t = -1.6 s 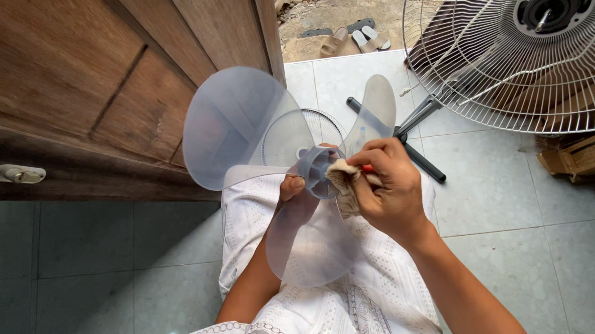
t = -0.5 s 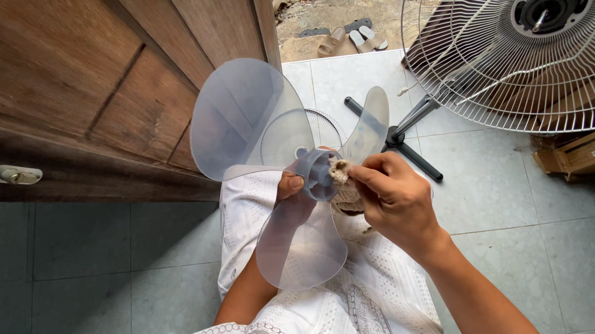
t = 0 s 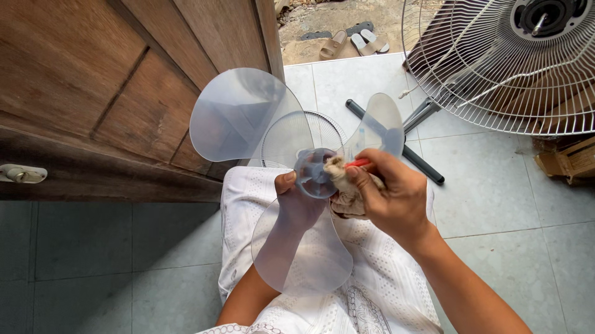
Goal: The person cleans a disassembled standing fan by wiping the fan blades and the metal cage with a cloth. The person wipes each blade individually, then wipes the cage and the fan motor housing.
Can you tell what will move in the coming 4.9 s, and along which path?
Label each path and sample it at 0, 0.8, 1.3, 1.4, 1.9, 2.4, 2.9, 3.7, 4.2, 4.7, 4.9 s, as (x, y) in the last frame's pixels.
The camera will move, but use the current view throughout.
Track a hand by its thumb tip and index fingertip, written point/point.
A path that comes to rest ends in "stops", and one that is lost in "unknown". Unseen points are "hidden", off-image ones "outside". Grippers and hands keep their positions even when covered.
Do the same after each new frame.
translucent plastic fan blade: (316, 173) (322, 169) (330, 162) (327, 161) (321, 170) (317, 170) (317, 164) (318, 165) (318, 168) (327, 175) (327, 176)
beige cleaning cloth: (348, 189) (353, 195) (348, 182) (350, 182) (346, 193) (347, 187) (360, 183) (351, 187) (352, 191) (352, 203) (356, 195)
small red-handled screwdriver: (357, 163) (360, 175) (355, 167) (362, 170) (355, 170) (361, 163) (399, 139) (368, 160) (366, 167) (368, 176) (380, 176)
left hand: (291, 175)/(329, 155) (302, 166)/(335, 152) (310, 158)/(338, 147) (306, 157)/(334, 146) (301, 163)/(333, 157) (299, 163)/(332, 158) (298, 159)/(326, 152) (294, 158)/(330, 153) (292, 163)/(328, 154) (302, 169)/(338, 159) (303, 170)/(338, 161)
right hand: (349, 168)/(356, 158) (360, 177)/(357, 172) (356, 167)/(361, 161) (360, 168)/(366, 161) (355, 171)/(353, 166) (364, 163)/(362, 160) (403, 140)/(401, 137) (366, 161)/(367, 153) (369, 170)/(369, 165) (352, 176)/(355, 171) (366, 172)/(366, 169)

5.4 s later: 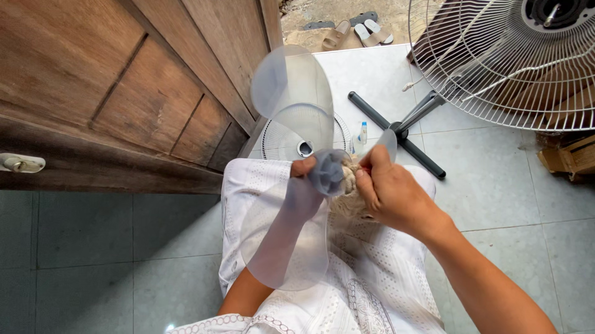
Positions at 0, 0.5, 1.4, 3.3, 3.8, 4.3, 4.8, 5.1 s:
translucent plastic fan blade: (328, 173) (329, 176) (328, 175) (266, 98) (296, 109) (304, 135) (298, 140) (307, 129)
beige cleaning cloth: (350, 193) (354, 194) (355, 195) hidden (359, 116) (355, 96) (357, 104) (358, 112)
small red-handled screwdriver: hidden hidden (381, 174) hidden (372, 86) (363, 84) (366, 87) hidden
left hand: (310, 160)/(339, 155) (320, 160)/(345, 170) (321, 162)/(341, 163) (256, 94)/(277, 94) (306, 98)/(293, 97) (314, 126)/(297, 123) (309, 135)/(293, 126) (322, 120)/(304, 113)
right hand: (357, 171)/(368, 163) (357, 181)/(367, 187) (361, 168)/(366, 175) unknown

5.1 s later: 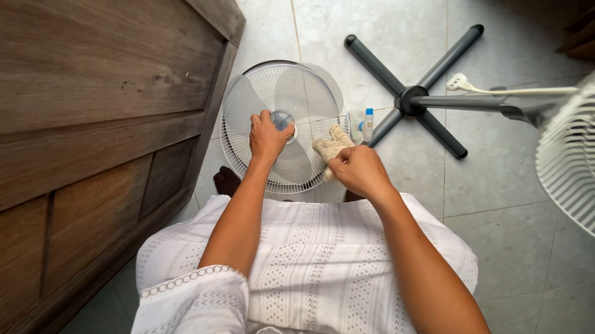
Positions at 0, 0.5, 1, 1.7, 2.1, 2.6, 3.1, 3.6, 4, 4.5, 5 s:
translucent plastic fan blade: (281, 122) (321, 117) (307, 87) (345, 50) (328, 47) stops
beige cleaning cloth: (333, 148) (358, 167) (383, 157) (364, 130) (342, 123) (330, 125) (332, 248) outside outside outside outside
small red-handled screwdriver: hidden hidden hidden hidden hidden (398, 131) (405, 254) outside outside hidden hidden
left hand: (294, 127)/(271, 115) (333, 129)/(321, 104) (319, 95)/(307, 70) (346, 53)/(348, 41) (357, 62)/(365, 67) (323, 116)/(325, 108) (346, 205)/(351, 197) outside outside (398, 177)/(410, 156) (475, 153)/(487, 82)
right hand: (334, 158)/(338, 166) (370, 174)/(372, 179) (369, 178)/(365, 183) (351, 160)/(352, 168) (357, 120)/(345, 122) (400, 135)/(401, 112) (421, 257)/(407, 243) outside outside/(440, 332) outside outside/(549, 314)

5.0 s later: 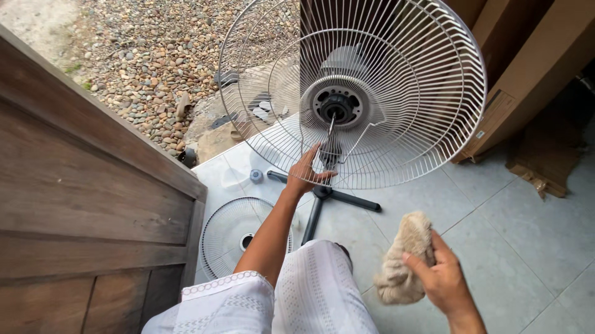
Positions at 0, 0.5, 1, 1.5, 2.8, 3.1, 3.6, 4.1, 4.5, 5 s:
beige cleaning cloth: (406, 260) (373, 241) (360, 240) (325, 192) (323, 247) (302, 187) (314, 250) (324, 214) (311, 212) (316, 217)
left hand: (335, 175)/(316, 143) (339, 170)/(322, 148) (322, 183)/(315, 165) (295, 187)/(303, 181) (287, 188)/(294, 195) (287, 186)/(295, 195) (266, 184)/(264, 171) (259, 181)/(271, 175) (260, 179)/(266, 170) (260, 178)/(271, 172)
right hand: (405, 256)/(408, 230) (374, 247)/(378, 230) (352, 224)/(352, 209) (331, 208)/(327, 196) (314, 203)/(311, 187) (308, 207)/(308, 197) (307, 208)/(305, 196) (313, 189)/(319, 187) (305, 192)/(307, 179) (304, 183)/(309, 175)

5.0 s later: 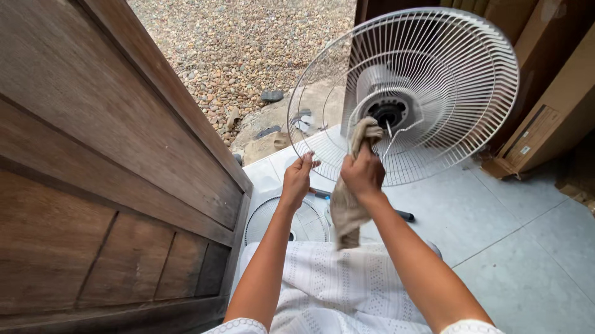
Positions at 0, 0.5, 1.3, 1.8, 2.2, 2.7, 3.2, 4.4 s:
beige cleaning cloth: (352, 190) (344, 183) (338, 169) (311, 204) (313, 150) (310, 201) (311, 184) (351, 188)
left hand: (308, 155)/(314, 154) (307, 152)/(307, 144) (298, 141)/(302, 136) (297, 140)/(298, 133) (297, 134)/(301, 133) (298, 131)/(296, 126) (294, 116)/(301, 115) (294, 119)/(296, 109)
right hand: (343, 160)/(347, 156) (337, 161)/(344, 153) (326, 158)/(330, 153) (316, 167)/(322, 164) (310, 161)/(316, 156) (300, 175)/(305, 164) (304, 154)/(308, 148) (333, 160)/(331, 154)

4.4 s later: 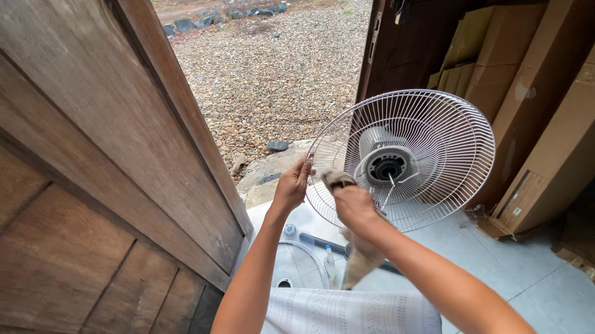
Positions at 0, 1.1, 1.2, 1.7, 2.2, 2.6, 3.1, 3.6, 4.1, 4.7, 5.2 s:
beige cleaning cloth: (356, 232) (370, 190) (374, 193) (390, 199) (394, 195) (395, 193) (402, 187) (422, 187) (416, 196) (429, 200) (438, 186)
left hand: (310, 163)/(312, 154) (310, 157)/(315, 136) (308, 157)/(314, 136) (319, 138)/(318, 130) (319, 136)/(315, 134) (316, 136)/(313, 133) (345, 107)/(362, 95) (344, 95)/(363, 90) (379, 83)/(390, 79) (379, 81)/(381, 86) (407, 90)/(383, 92)
right hand: (341, 203)/(339, 198) (358, 162)/(360, 162) (365, 165)/(367, 164) (377, 171)/(380, 167) (387, 164)/(385, 160) (390, 163)/(386, 158) (393, 148)/(392, 147) (416, 150)/(416, 149) (416, 160)/(412, 157) (424, 171)/(418, 162) (433, 148)/(436, 148)

